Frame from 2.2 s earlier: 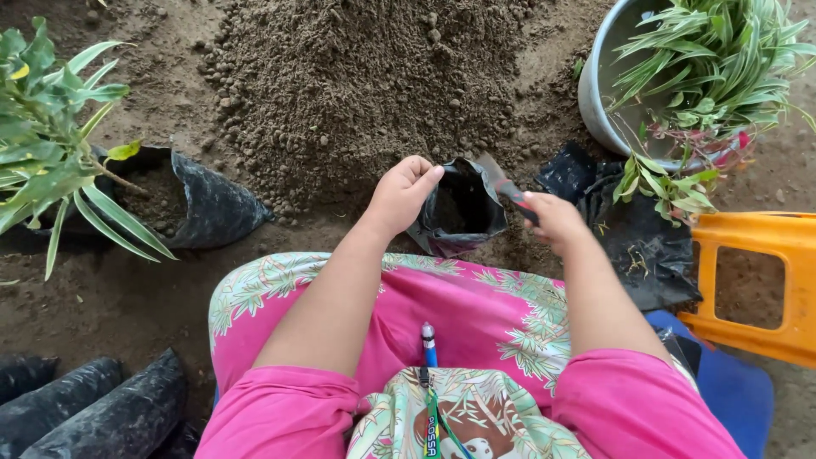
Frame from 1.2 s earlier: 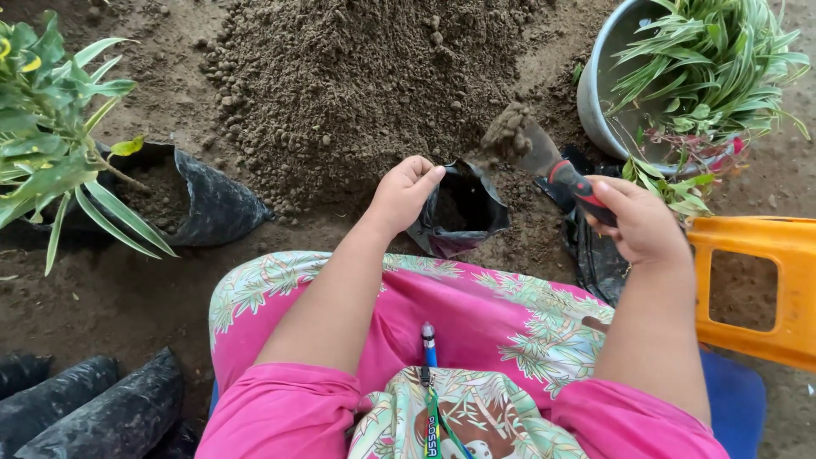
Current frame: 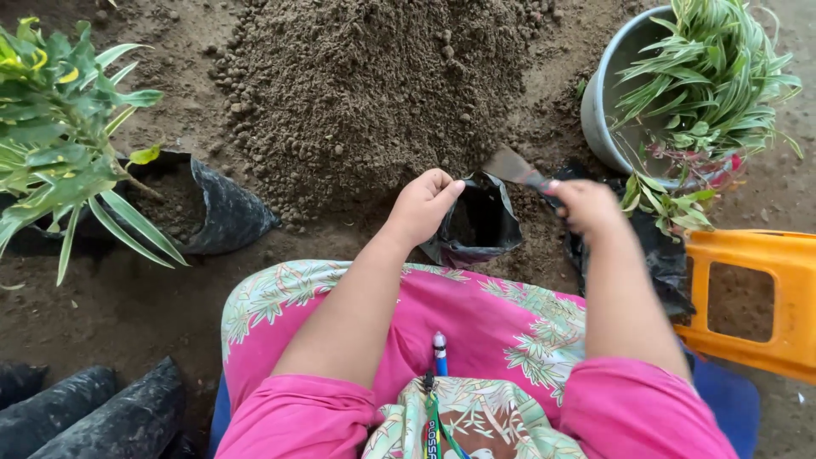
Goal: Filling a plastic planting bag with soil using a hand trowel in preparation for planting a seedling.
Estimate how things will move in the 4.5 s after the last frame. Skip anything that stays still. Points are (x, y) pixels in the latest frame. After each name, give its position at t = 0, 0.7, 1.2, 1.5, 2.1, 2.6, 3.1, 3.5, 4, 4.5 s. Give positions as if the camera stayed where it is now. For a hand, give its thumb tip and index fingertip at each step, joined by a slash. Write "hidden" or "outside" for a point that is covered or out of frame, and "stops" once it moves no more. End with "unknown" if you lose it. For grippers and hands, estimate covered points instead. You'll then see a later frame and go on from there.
metal trowel with red and black handle: (535, 181) (525, 177) (555, 220) (544, 258) (591, 268) (570, 263) (541, 153) (433, 56) (485, 45) (548, 117)
left hand: (458, 185)/(453, 198) (458, 188)/(453, 199) (460, 219)/(438, 212) (449, 229)/(444, 227) (415, 316)/(404, 295) (437, 322)/(420, 287) (437, 282)/(425, 246) (429, 261)/(412, 250) stops
right hand: (551, 186)/(555, 189) (547, 195)/(544, 196) (593, 251)/(582, 236) (560, 301)/(576, 278) (609, 307)/(602, 291) (588, 296)/(583, 283) (557, 183)/(559, 169) (452, 98)/(447, 72) (497, 70)/(497, 50) (560, 143)/(568, 127)

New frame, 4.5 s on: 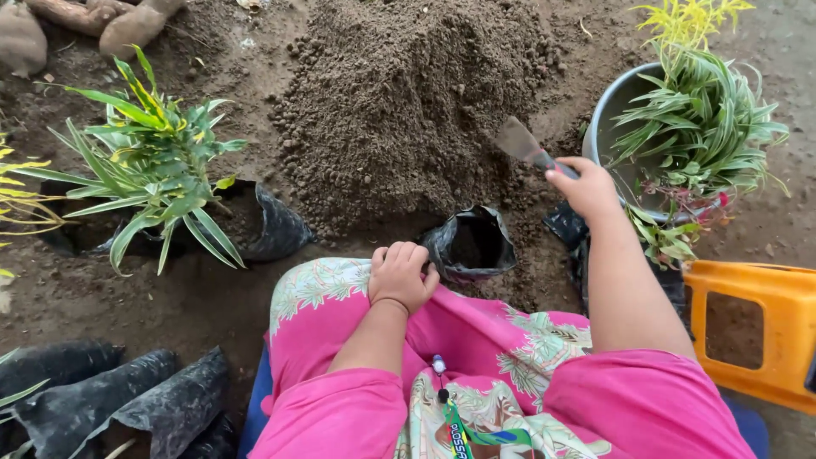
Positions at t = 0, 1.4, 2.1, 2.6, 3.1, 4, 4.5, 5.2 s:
metal trowel with red and black handle: (537, 156) (539, 228) (494, 209) (521, 204) (529, 240) (553, 237) stops
left hand: (432, 268)/(421, 263) (431, 261)/(425, 235) stops
right hand: (545, 177)/(554, 164) (575, 253)/(566, 229) (498, 215)/(501, 214) (535, 217)/(533, 205) (548, 283)/(556, 254) (559, 270)/(573, 252) (550, 271)/(562, 254) (555, 265)/(567, 249)

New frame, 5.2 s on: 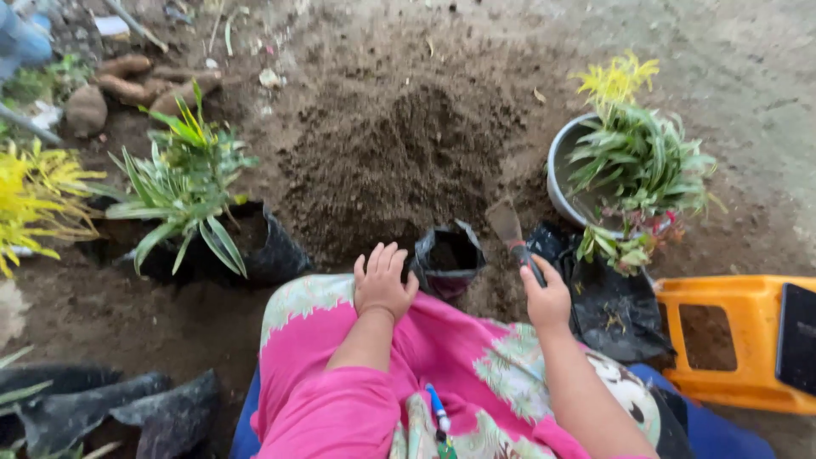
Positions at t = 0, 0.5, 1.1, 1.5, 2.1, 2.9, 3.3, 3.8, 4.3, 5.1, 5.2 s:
metal trowel with red and black handle: (516, 245) (524, 239) (503, 215) (455, 195) (479, 205) (483, 232) (509, 224) (481, 266) (505, 246) (484, 245) (493, 235)
left hand: (410, 276)/(403, 252) (410, 277)/(405, 253) (410, 277)/(405, 252) (410, 276)/(405, 250) (409, 272)/(405, 248) (409, 270)/(405, 247) (410, 270)/(406, 248) (411, 260)/(407, 257) (413, 239)/(413, 250) (431, 268)/(423, 264) (431, 266)/(422, 264)
right hand: (522, 270)/(533, 258) (526, 265)/(537, 253) (509, 234)/(520, 222) (463, 213)/(464, 200) (483, 221)/(490, 208) (495, 244)/(496, 238) (528, 242)/(525, 229) (495, 301)/(498, 279) (507, 278)/(522, 261) (493, 256)/(500, 256) (502, 250)/(507, 248)

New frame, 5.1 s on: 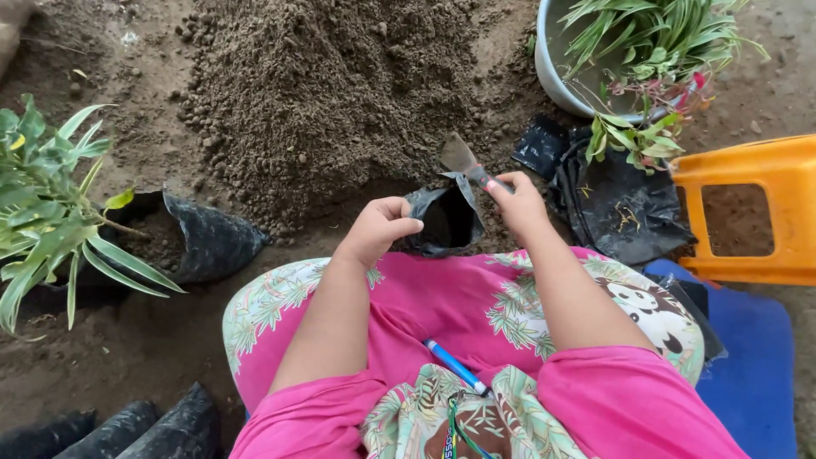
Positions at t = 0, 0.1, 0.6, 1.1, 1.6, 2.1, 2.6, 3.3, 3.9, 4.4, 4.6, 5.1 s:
metal trowel with red and black handle: (476, 172) (486, 159) (474, 157) (460, 169) (461, 165) (493, 152) (478, 220) (487, 132) (475, 161) (447, 164) (441, 164) (482, 155)
left hand: (418, 227)/(407, 225) (418, 225)/(406, 225) (416, 225)/(404, 222) (419, 224)/(406, 223) (414, 214)/(400, 217) (411, 202)/(401, 210) stops
right hand: (489, 186)/(496, 182) (501, 177)/(505, 173) (491, 173)/(496, 164) (479, 176)/(478, 180) (478, 169)/(475, 170) (531, 171)/(524, 165) (517, 250)/(523, 225) (489, 167)/(504, 147) (494, 170)/(499, 166) (463, 185)/(463, 183) (459, 183)/(457, 178) (504, 179)/(497, 168)

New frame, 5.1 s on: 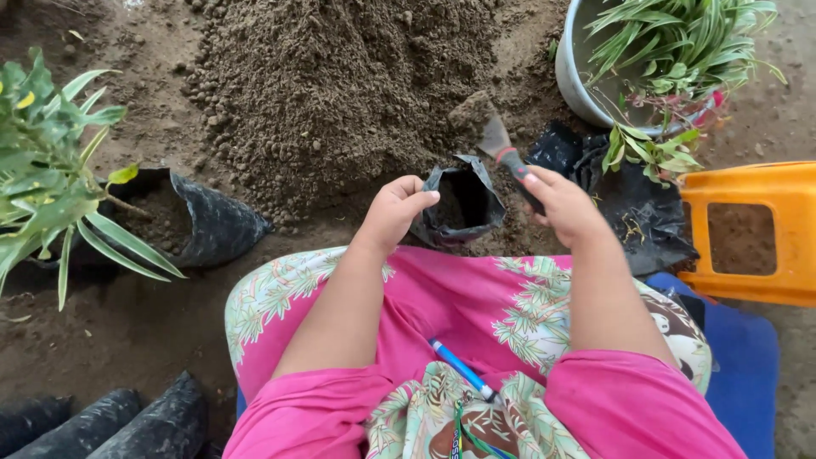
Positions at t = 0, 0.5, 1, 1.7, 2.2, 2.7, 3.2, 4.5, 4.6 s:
metal trowel with red and black handle: (506, 153) (533, 193) (408, 83) (394, 20) (411, 91) (390, 80) (431, 83) (468, 150) (470, 151)
right hand: (527, 179)/(520, 168) (558, 226)/(562, 197) (423, 107)/(418, 83) (410, 46)/(402, 24) (418, 106)/(418, 92) (403, 96)/(401, 85) (437, 100)/(436, 88) (483, 171)/(481, 158) (483, 169)/(474, 159)

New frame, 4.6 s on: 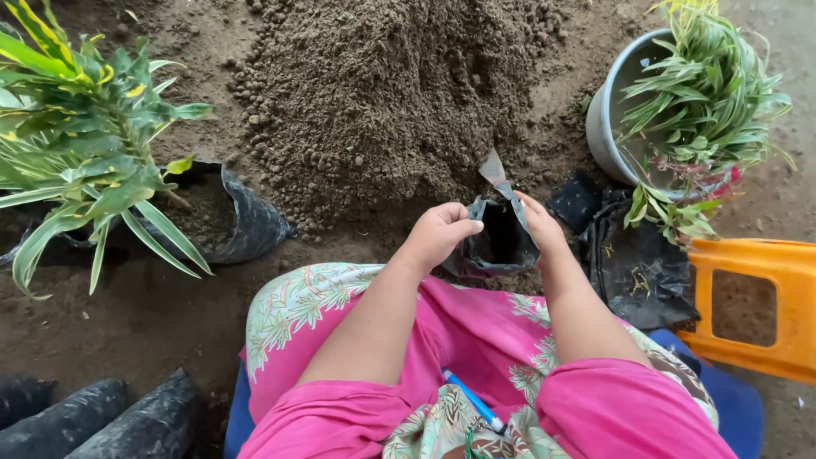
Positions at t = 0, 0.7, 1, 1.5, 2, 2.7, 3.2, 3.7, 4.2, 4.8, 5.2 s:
metal trowel with red and black handle: (504, 186) (570, 206) (558, 251) (524, 273) (565, 180) (536, 183) (504, 193) (555, 192) (557, 253) (493, 141) (519, 124)
right hand: (515, 206)/(506, 194) (599, 234)/(593, 215) (571, 295)/(579, 265) (544, 316)/(546, 287) (569, 210)/(581, 197) (542, 207)/(548, 192) (527, 216)/(516, 208) (583, 217)/(575, 201) (586, 288)/(595, 257) (498, 163)/(502, 143) (532, 143)/(531, 126)

